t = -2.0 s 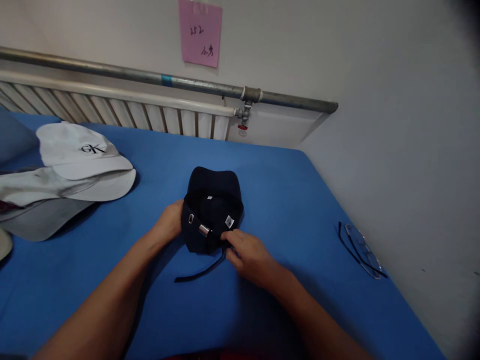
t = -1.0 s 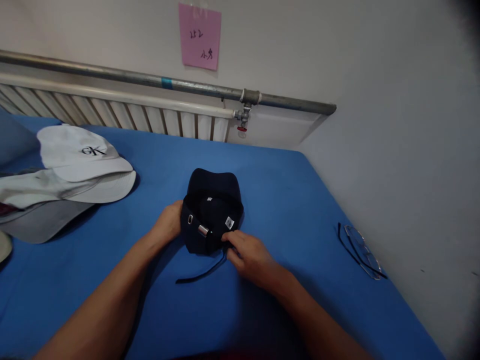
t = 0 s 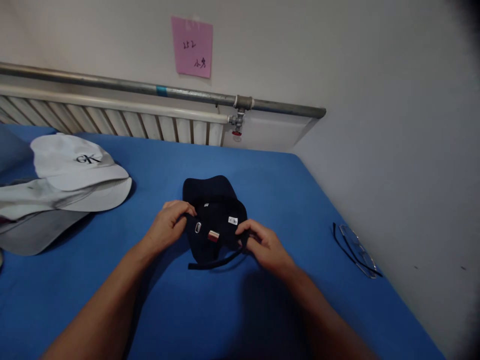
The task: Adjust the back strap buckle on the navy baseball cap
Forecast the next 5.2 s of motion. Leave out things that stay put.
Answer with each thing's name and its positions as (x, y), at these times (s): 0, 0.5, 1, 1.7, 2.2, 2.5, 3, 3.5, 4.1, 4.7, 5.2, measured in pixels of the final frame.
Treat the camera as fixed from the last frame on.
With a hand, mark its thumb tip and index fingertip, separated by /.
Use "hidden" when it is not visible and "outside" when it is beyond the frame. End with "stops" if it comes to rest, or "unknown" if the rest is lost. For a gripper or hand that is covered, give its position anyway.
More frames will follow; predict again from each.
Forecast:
navy baseball cap: (215, 219) (214, 213) (215, 216) (212, 215) stops
left hand: (183, 217)/(192, 219) (176, 214)/(186, 216) (200, 220)/(203, 209) (206, 230)/(204, 230) (196, 217)/(195, 220) (191, 212)/(190, 215) (193, 215)/(192, 219) (199, 224)/(201, 221) (195, 232)/(203, 231) (200, 235)/(205, 233) (197, 238)/(203, 241)
right hand: (241, 238)/(237, 235) (255, 230)/(247, 229) (246, 236)/(240, 239) (245, 240)/(234, 236) (233, 254)/(222, 248) (228, 258)/(216, 252) (212, 286)/(196, 277) (204, 293)/(192, 280) (220, 262)/(211, 260) (229, 237)/(226, 240) (224, 242)/(221, 242)

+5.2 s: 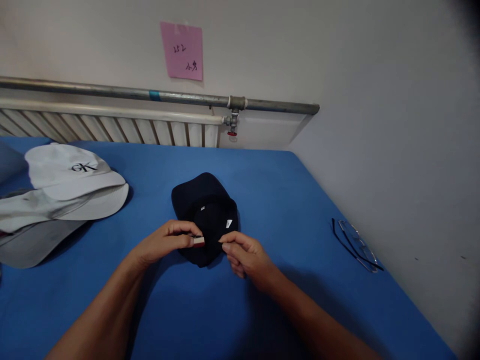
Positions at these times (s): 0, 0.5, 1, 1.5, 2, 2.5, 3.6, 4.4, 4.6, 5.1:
left hand: (194, 242)/(201, 244) (195, 248)/(200, 250) (201, 249)/(201, 254) (201, 249)/(202, 251) (201, 249)/(201, 250) (194, 253)/(195, 250) (203, 248)/(204, 250) (197, 244)/(200, 240) stops
right hand: (222, 244)/(219, 244) (219, 249)/(217, 250) (219, 253)/(218, 253) (218, 251)/(218, 251) (218, 251)/(218, 250) (218, 250)/(217, 250) (215, 254)/(220, 257) (220, 248)/(221, 251) stops

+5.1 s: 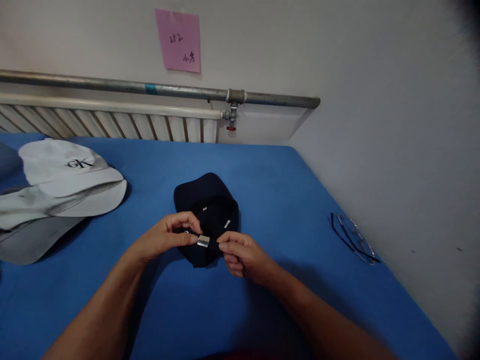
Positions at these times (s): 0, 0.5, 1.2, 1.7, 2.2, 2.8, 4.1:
left hand: (198, 239)/(199, 234) (199, 239)/(199, 235) (201, 241)/(202, 238) (201, 241)/(204, 238) stops

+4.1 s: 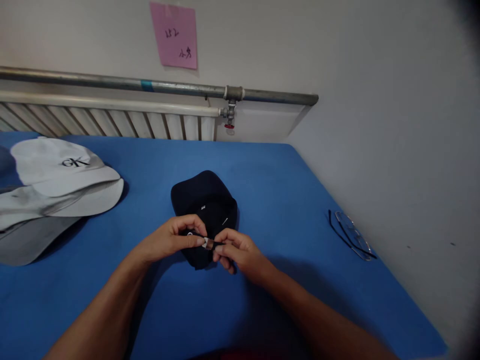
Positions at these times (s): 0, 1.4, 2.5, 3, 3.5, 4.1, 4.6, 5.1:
left hand: (204, 240)/(204, 237) (203, 243)/(205, 243) (200, 251)/(198, 252) (196, 244)/(193, 246) (193, 239)/(189, 242) (187, 232)/(182, 235) (197, 238)/(191, 243) (199, 240)/(195, 245)
right hand: (216, 248)/(214, 245) (215, 249)/(212, 241) (218, 261)/(206, 249) (221, 257)/(209, 244) (227, 247)/(219, 243) (230, 246)/(221, 242) (220, 260)/(215, 248) (214, 258)/(216, 248)

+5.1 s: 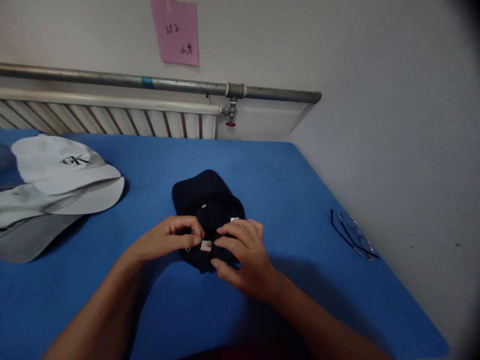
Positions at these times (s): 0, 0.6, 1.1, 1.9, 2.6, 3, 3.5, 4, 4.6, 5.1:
left hand: (201, 238)/(196, 244) (205, 246)/(202, 250) (206, 248)/(203, 251) (206, 245)/(202, 249) (204, 246)/(199, 250) (211, 248)/(204, 249) (209, 248)/(198, 255) (202, 246)/(194, 253) (199, 235)/(195, 242) (206, 239)/(204, 243)
right hand: (215, 257)/(217, 247) (209, 258)/(210, 252) (212, 256)/(212, 256) (213, 256)/(212, 252) stops

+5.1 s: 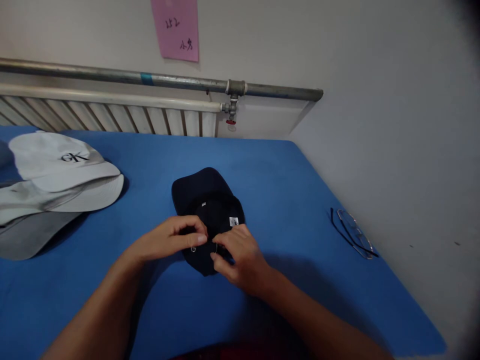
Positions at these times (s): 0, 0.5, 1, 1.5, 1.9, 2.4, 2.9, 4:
left hand: (206, 237)/(203, 241) (208, 246)/(200, 251) (206, 248)/(198, 252) (207, 243)/(203, 245) (204, 248)/(208, 244) (207, 250)/(207, 246) (199, 248)/(198, 247) (197, 250)/(192, 249)
right hand: (215, 252)/(212, 248) (214, 254)/(210, 251) (213, 255)/(210, 250) (215, 252)/(213, 248) (223, 252)/(214, 247) (228, 246)/(218, 245) (232, 249)/(217, 243) (236, 232)/(227, 233)

